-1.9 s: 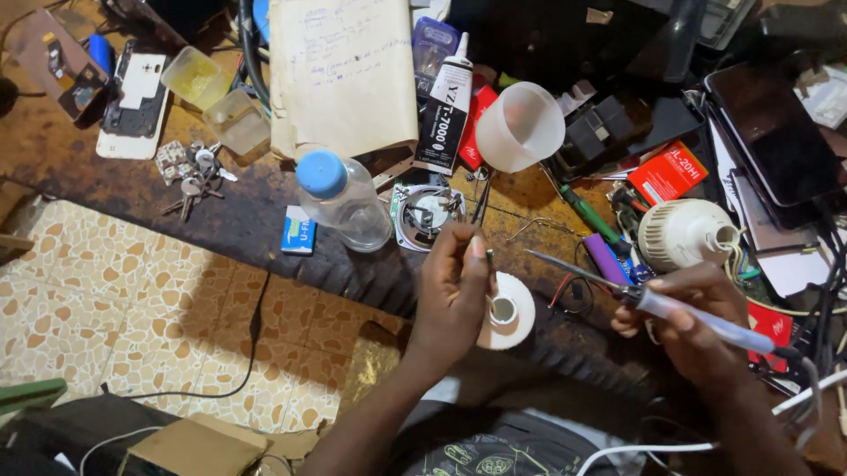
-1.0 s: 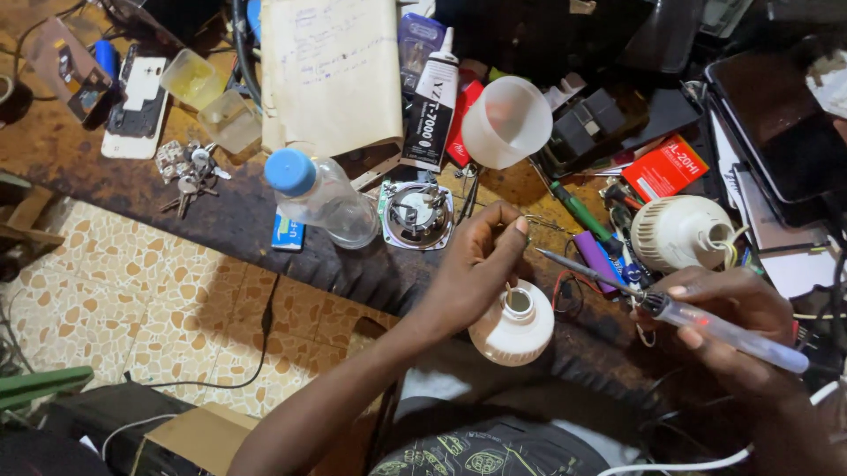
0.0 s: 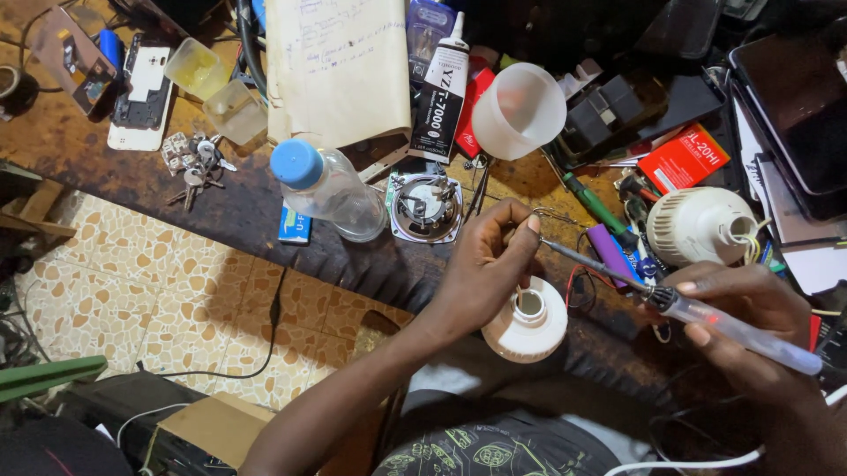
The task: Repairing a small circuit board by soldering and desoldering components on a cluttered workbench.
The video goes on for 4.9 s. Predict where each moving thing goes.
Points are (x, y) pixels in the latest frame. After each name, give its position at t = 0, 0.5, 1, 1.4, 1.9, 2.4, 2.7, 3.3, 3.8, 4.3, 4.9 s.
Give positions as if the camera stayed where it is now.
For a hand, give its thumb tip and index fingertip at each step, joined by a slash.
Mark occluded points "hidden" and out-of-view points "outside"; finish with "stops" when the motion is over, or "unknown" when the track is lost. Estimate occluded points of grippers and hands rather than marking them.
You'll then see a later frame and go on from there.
soldering iron with translucent handle: (688, 311) (686, 313) (687, 311) (686, 311) (717, 316) (724, 314) (723, 314) (730, 310) (736, 303) (600, 283) (635, 285)
small round green circuit board: hidden (539, 237) (537, 237) (536, 237) (537, 238) (532, 239) (525, 242) (523, 242) (523, 272) (540, 279) (575, 281)
white plastic bulb housing: (525, 320) (527, 319) (529, 320) (530, 319) (531, 318) (532, 311) (526, 292) (522, 292) (519, 303) (526, 314) (528, 305)
left hand: (539, 221)/(532, 242) (539, 221)/(532, 244) (539, 222)/(532, 242) (538, 221)/(534, 241) (535, 222)/(532, 241) (526, 221)/(530, 239) (518, 225)/(526, 239) (514, 225)/(518, 237) (521, 259)/(508, 278) (534, 264)/(531, 270) (519, 232)/(532, 208)
right hand: (694, 332)/(690, 292) (692, 337)/(681, 297) (693, 332)/(683, 295) (691, 332)/(683, 294) (723, 337)/(720, 295) (731, 339)/(727, 296) (733, 335)/(729, 299) (747, 333)/(742, 289) (749, 313)/(711, 319) (546, 314)/(588, 303) (562, 294)/(604, 301)

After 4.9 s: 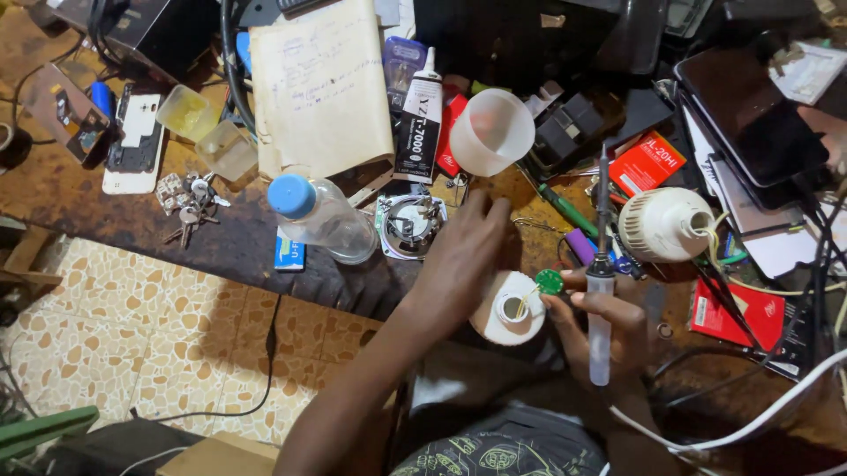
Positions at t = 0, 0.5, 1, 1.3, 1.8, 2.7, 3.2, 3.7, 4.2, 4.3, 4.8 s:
soldering iron with translucent handle: (601, 280) (611, 290) (594, 293) (591, 297) (606, 301) (607, 288) (603, 286) (602, 287) (602, 281) (604, 280) (609, 285)
small round green circuit board: (548, 282) (559, 289) (546, 294) (542, 298) (554, 299) (555, 288) stops
white plastic bulb housing: (508, 308) (511, 311) (507, 316) (507, 322) (514, 321) (519, 322) stops
thin piece of solder wire: (532, 222) (546, 227) (524, 277) (499, 331) (518, 343) (527, 310) (529, 304) (530, 299) (531, 293) stops
left hand: (496, 242)/(505, 219) (535, 239)/(547, 204) (461, 292)/(465, 304) (516, 303)/(503, 306) (535, 307)/(519, 301) (533, 297)/(530, 297) stops
right hand: (538, 295)/(575, 297) (550, 301)/(588, 305) (545, 312)/(578, 307) (540, 316)/(573, 312) (545, 315)/(579, 313) (549, 303)/(586, 304) (542, 301)/(583, 298) (542, 301)/(580, 295) (547, 298)/(587, 289) (548, 298)/(586, 290) (555, 303)/(593, 294)

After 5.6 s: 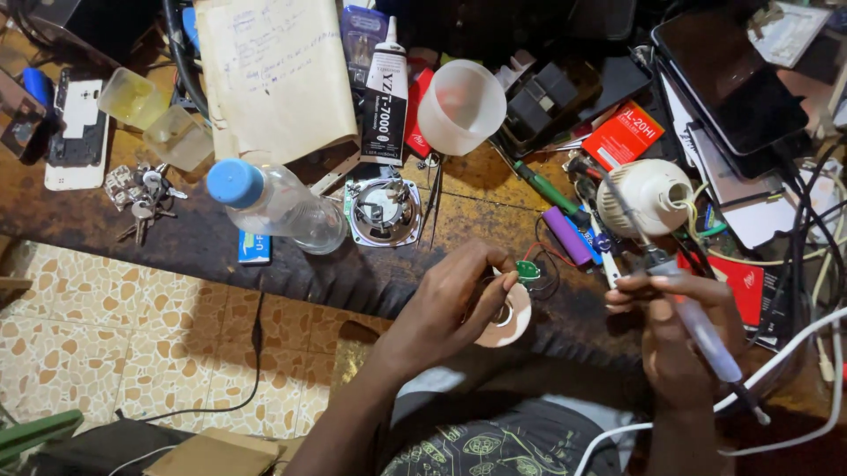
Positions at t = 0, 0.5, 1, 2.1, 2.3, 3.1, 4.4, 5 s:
soldering iron with translucent handle: (672, 284) (594, 259) (580, 262) (593, 261) (597, 263) (715, 332) (695, 329) (693, 330)
small round green circuit board: (527, 271) (537, 271) (536, 270) (545, 274) (543, 273) (538, 270) stops
thin piece of solder wire: (498, 272) (506, 274) (502, 273) (495, 294) stops
left hand: (509, 278)/(507, 280) (519, 282)/(524, 274) (515, 279)/(523, 273) (529, 285)/(530, 278) (531, 284)/(530, 278) (528, 284)/(521, 279) stops
right hand: (648, 304)/(661, 284) (539, 294)/(578, 269) (527, 289)/(556, 275) (546, 282)/(578, 262) (552, 285)/(585, 264) (717, 319)/(689, 335) (687, 332)/(688, 310) (690, 334)/(692, 308)

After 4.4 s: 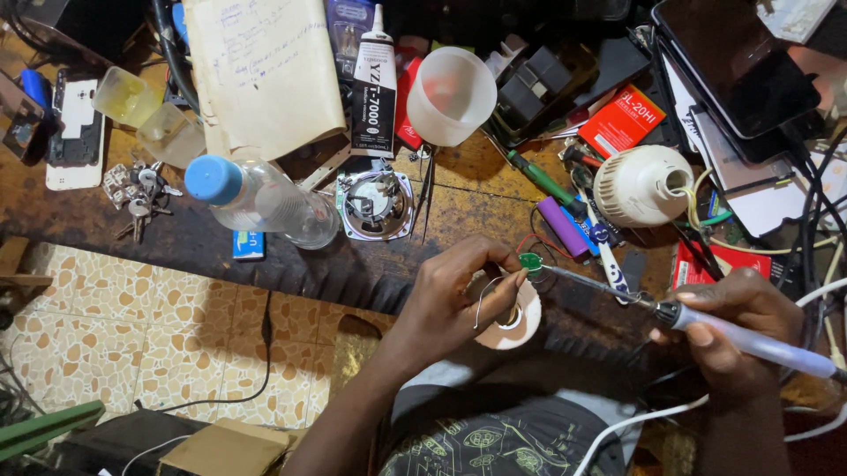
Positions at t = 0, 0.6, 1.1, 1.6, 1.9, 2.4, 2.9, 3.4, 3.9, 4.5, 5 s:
right hand: (689, 325)/(691, 302) (692, 327)/(696, 299) (690, 324)/(693, 302) (684, 327)/(675, 311) (690, 322)/(683, 317) (687, 314)/(667, 321) (690, 325)/(690, 299) (688, 325)/(685, 305) (681, 326)/(670, 315) (687, 327)/(681, 298) (685, 313)/(670, 306)

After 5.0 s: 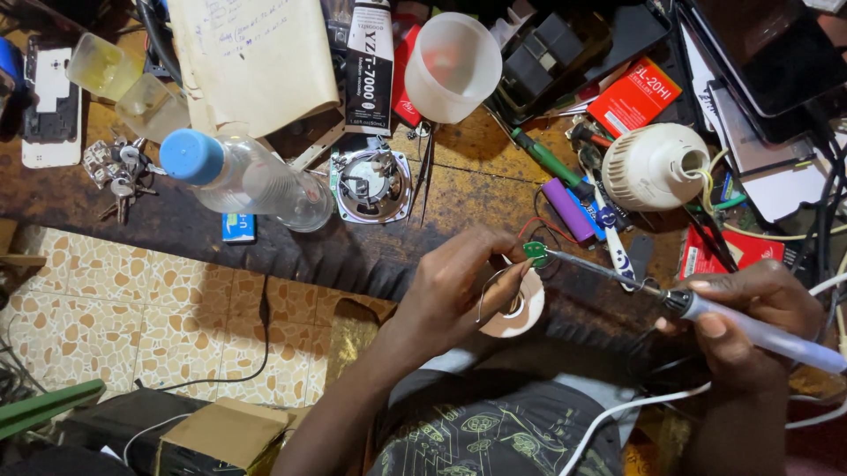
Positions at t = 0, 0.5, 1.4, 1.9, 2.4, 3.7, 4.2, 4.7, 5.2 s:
right hand: (698, 302)/(681, 295) (703, 314)/(704, 284) (697, 311)/(703, 286) (708, 317)/(705, 287) (710, 312)/(694, 305) (697, 301)/(668, 332) (697, 300)/(666, 331) (700, 315)/(673, 337) (694, 300)/(663, 331)

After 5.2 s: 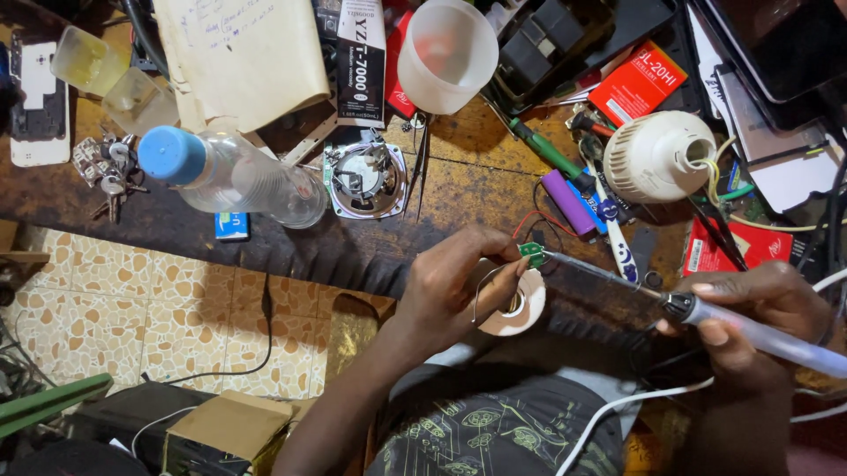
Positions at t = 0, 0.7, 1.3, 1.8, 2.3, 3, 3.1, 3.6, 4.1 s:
soldering iron with translucent handle: (705, 313) (702, 316) (704, 315) (703, 316) (716, 314) (668, 307) (651, 292) (615, 245) (628, 230)
small round green circuit board: (529, 253) (534, 252) (533, 251) (532, 253) (531, 250) (511, 244) (516, 244) (524, 245) (543, 228)
white plastic bulb housing: (510, 300) (512, 299) (513, 298) (512, 299) (512, 298) (510, 292) (514, 290) (513, 284) (512, 275)
thin piece of solder wire: (479, 283) (484, 282) (482, 279) (481, 280) (480, 279) (456, 254) (459, 252) (458, 249) hidden
left hand: (520, 267)/(513, 261) (522, 264)/(517, 261) (520, 263)/(513, 260) (518, 263)/(512, 260) (517, 260)/(510, 257) (500, 240)/(486, 233) (505, 242)/(488, 233) (500, 237)/(492, 229) (464, 219)/(486, 184)
right hand: (700, 290)/(669, 321) (698, 292)/(668, 326) (700, 292)/(669, 326) (702, 293)/(670, 326) (720, 290)/(680, 316) (646, 351)/(646, 315) (596, 324)/(625, 307) (542, 264)/(603, 265) (557, 246)/(614, 244)

